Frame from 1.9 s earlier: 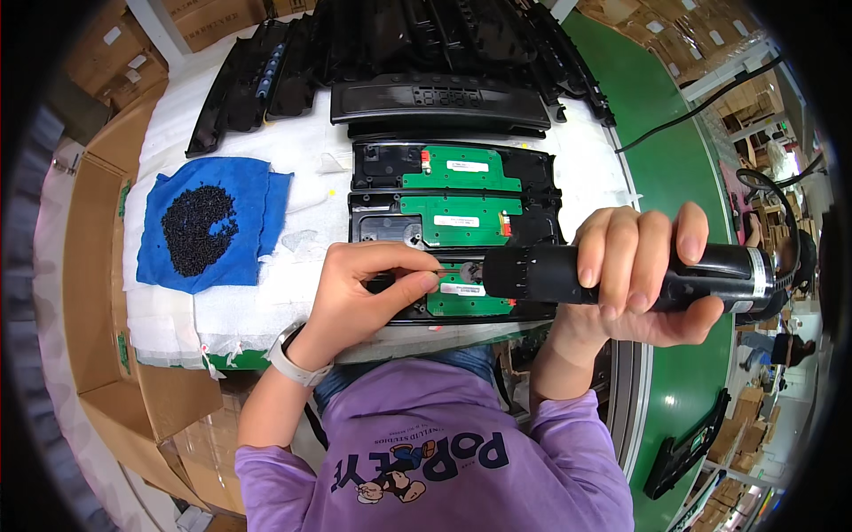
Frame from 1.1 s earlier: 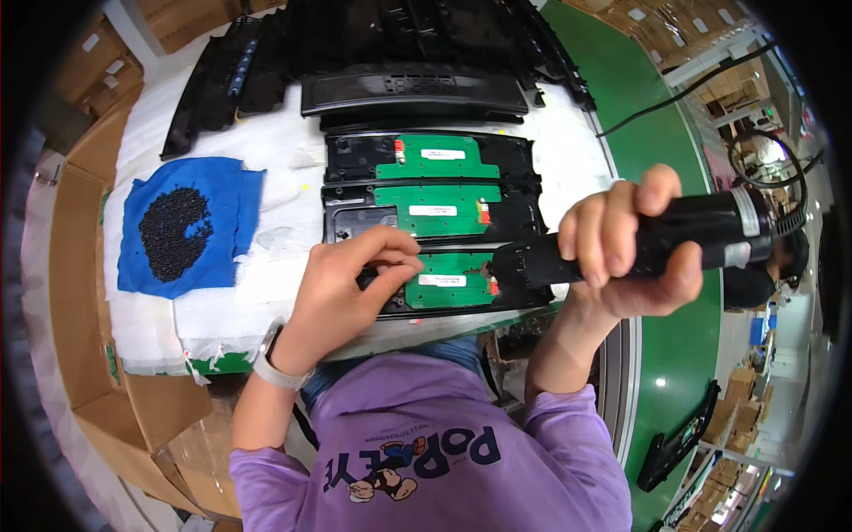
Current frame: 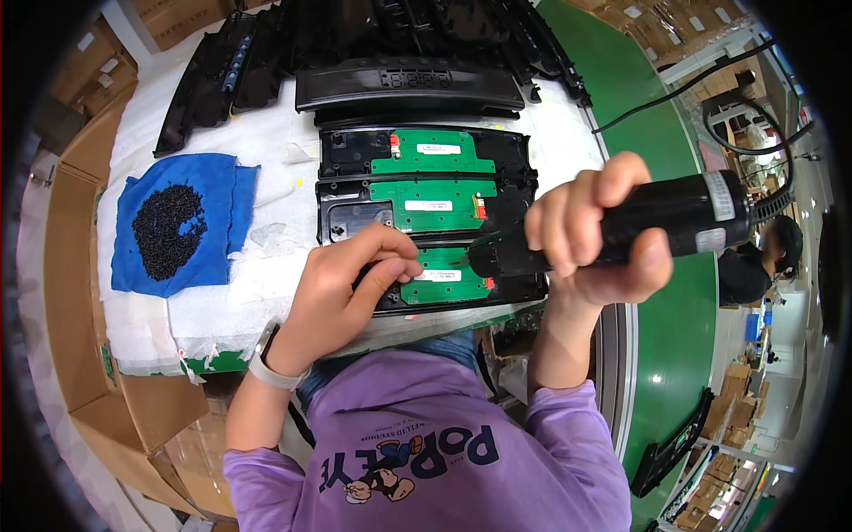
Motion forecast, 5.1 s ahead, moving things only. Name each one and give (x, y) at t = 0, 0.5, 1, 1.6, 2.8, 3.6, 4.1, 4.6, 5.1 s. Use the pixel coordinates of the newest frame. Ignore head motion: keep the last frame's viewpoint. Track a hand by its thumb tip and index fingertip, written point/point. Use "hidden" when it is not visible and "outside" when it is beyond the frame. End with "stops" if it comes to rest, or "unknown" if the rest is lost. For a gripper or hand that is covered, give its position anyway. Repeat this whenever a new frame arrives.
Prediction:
black electric screwdriver: (612, 229) (585, 234) (579, 232) (650, 226) (610, 242) (589, 254) (610, 260) (621, 256) (629, 259)
left hand: (400, 262)/(407, 253) (404, 279)/(405, 268) (413, 292)/(408, 258) (418, 314)/(419, 276) (445, 282)/(449, 268) (428, 290)/(432, 290) (234, 199)/(217, 187) (169, 218)/(162, 222) (166, 208)/(160, 216)
right hand: (666, 251)/(612, 185) (690, 237)/(640, 174) (677, 207)/(630, 165) (661, 230)/(622, 183) (713, 279)/(657, 204) (713, 287)/(660, 220) (727, 287)/(687, 223) (720, 285)/(679, 225) (706, 288)/(662, 232)

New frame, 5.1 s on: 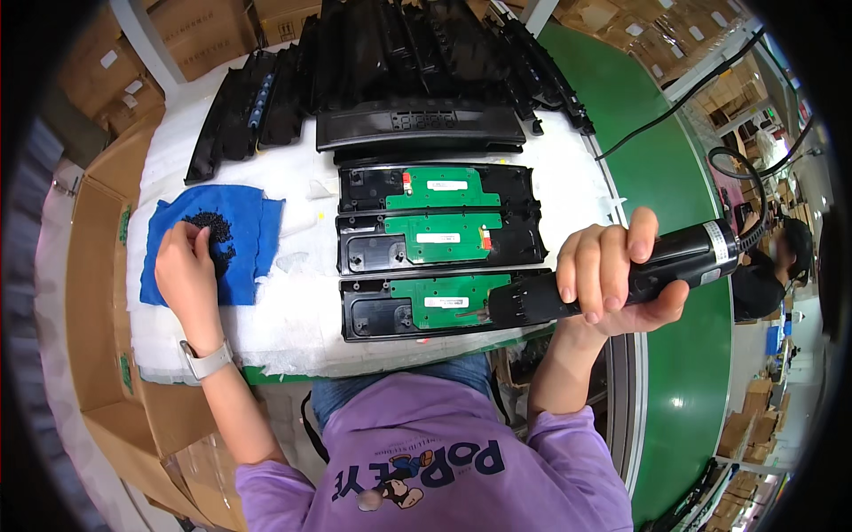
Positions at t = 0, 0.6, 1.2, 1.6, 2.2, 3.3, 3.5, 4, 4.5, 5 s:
black electric screwdriver: (615, 279) (602, 283) (590, 283) (637, 295) (631, 296) (682, 257) (600, 216) (591, 224) stops
black panel with green circuit board: (443, 303) (443, 303) (443, 303) (453, 304) (450, 302) (470, 264) (459, 249) (449, 259) (458, 275) (452, 175)
black panel with green circuit board: (439, 239) (439, 239) (439, 239) (439, 239) (439, 239) (439, 239) (439, 239) (461, 224) (447, 289) (447, 192)
left hand: (199, 231)/(193, 238) (364, 291)/(365, 277) (409, 333)/(414, 311) (439, 351)/(445, 301) (437, 345)/(443, 303) (439, 262)/(435, 251) (422, 223)/(426, 209) (418, 304)/(409, 225) (397, 309)/(396, 240) (418, 227)/(425, 174)
right hand: (692, 301)/(645, 252) (690, 299)/(644, 249) (686, 291)/(629, 240) (673, 320)/(625, 264) (616, 325)/(586, 265) (682, 239)/(674, 203) (586, 221)/(613, 189) (500, 297)/(524, 226) (500, 300)/(517, 231) (502, 209)/(530, 150)

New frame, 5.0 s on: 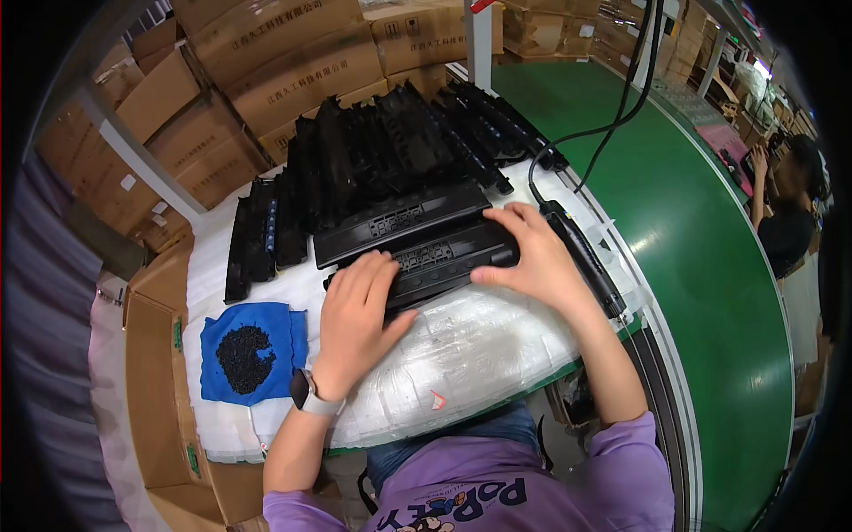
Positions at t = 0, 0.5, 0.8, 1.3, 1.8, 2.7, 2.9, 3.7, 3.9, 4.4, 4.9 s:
black panel with green circuit board: (426, 261) (408, 269) (413, 275) (417, 286) (417, 290) (413, 314) (456, 308) (746, 362) stops
black panel with green circuit board: (429, 275) (410, 290) (417, 294) (425, 302) (431, 305) (421, 307) (447, 290) (728, 357) (728, 357) hidden hidden
black panel with green circuit board: (424, 274) (424, 274) (414, 305) hidden hidden (389, 289) (424, 266) (721, 379) (721, 379) hidden hidden
stack of black control panels: (399, 223) (385, 229) (393, 233) (404, 239) (399, 229) (435, 295) (497, 301) (758, 369) (754, 369) (745, 423) (745, 423)
left hand: (408, 313)/(396, 270) (436, 313)/(450, 303) (433, 319)/(447, 304) (428, 313)/(446, 311) (431, 311)/(452, 308) (425, 315)/(413, 302) (475, 325)/(423, 309) (590, 360)/(584, 342) (506, 372)/(504, 362) (383, 342)/(382, 340) (404, 366)/(400, 364)
right hand: (481, 275)/(492, 212) (414, 216)/(421, 186) (420, 230)/(424, 195) (438, 246)/(446, 198) (441, 237)/(440, 193) (469, 313)/(449, 293) (512, 329)/(477, 309) (763, 362)/(756, 358) (766, 361)/(766, 372) (602, 229)/(603, 197) (409, 180)/(401, 149)

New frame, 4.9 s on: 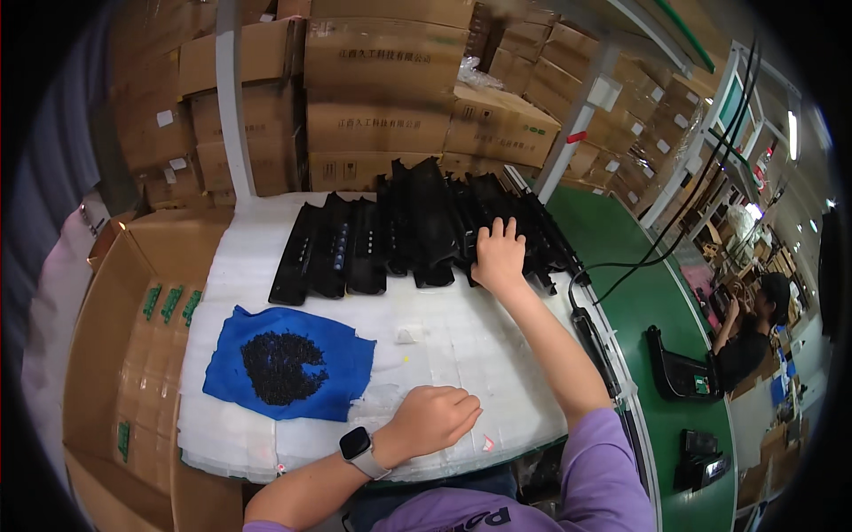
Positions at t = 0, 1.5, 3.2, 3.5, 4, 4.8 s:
black panel shell with buttons: hidden (487, 399) (478, 424) stops
black panel shell with buttons: hidden (486, 354) (465, 385) stops
black panel shell with empty holes: hidden (498, 334) (497, 332) (513, 330) (504, 332) (277, 219)
left hand: (474, 412)/(469, 410) (449, 418)/(447, 410) (451, 359)/(452, 348) (448, 358)/(446, 350) (447, 360)/(445, 350) (260, 250)/(248, 254)
right hand: (485, 262)/(489, 235) (543, 426)/(531, 364) (513, 354)/(507, 344) (549, 328)/(547, 322) (524, 349)/(523, 337) (547, 333)/(547, 324)

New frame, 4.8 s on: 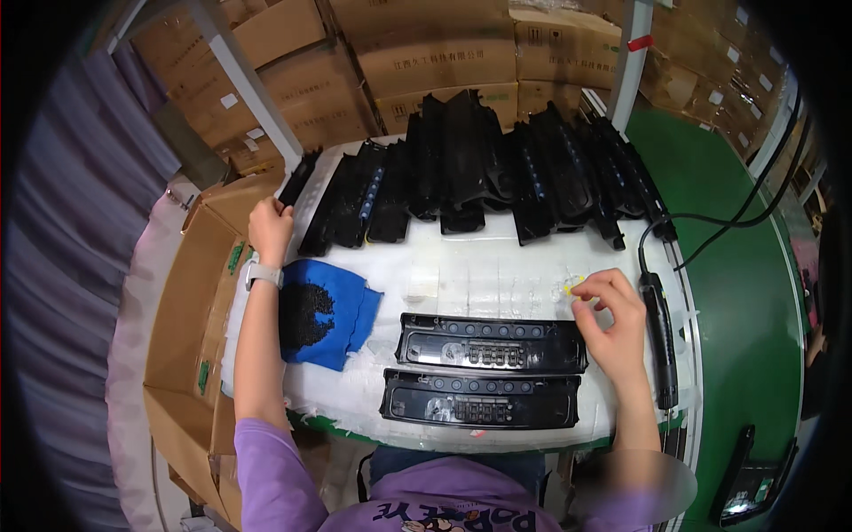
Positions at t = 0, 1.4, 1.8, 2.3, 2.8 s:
black panel shell with empty holes: (298, 180) (299, 207) stops
black panel shell with blue buttons: (361, 196) (488, 294) (488, 303) (485, 301) (495, 304)
black panel shell with buttons: (328, 205) (328, 205) (337, 193) (358, 171) (483, 261)
left hand: (293, 209)/(282, 214) (452, 271)/(452, 263) (353, 201)/(344, 198) (332, 216)/(326, 216) (437, 277)/(436, 266)
right hand: (583, 304)/(584, 292) (563, 315)/(568, 285) (539, 339)/(541, 310) (536, 333)/(537, 309) (553, 335)/(552, 327)

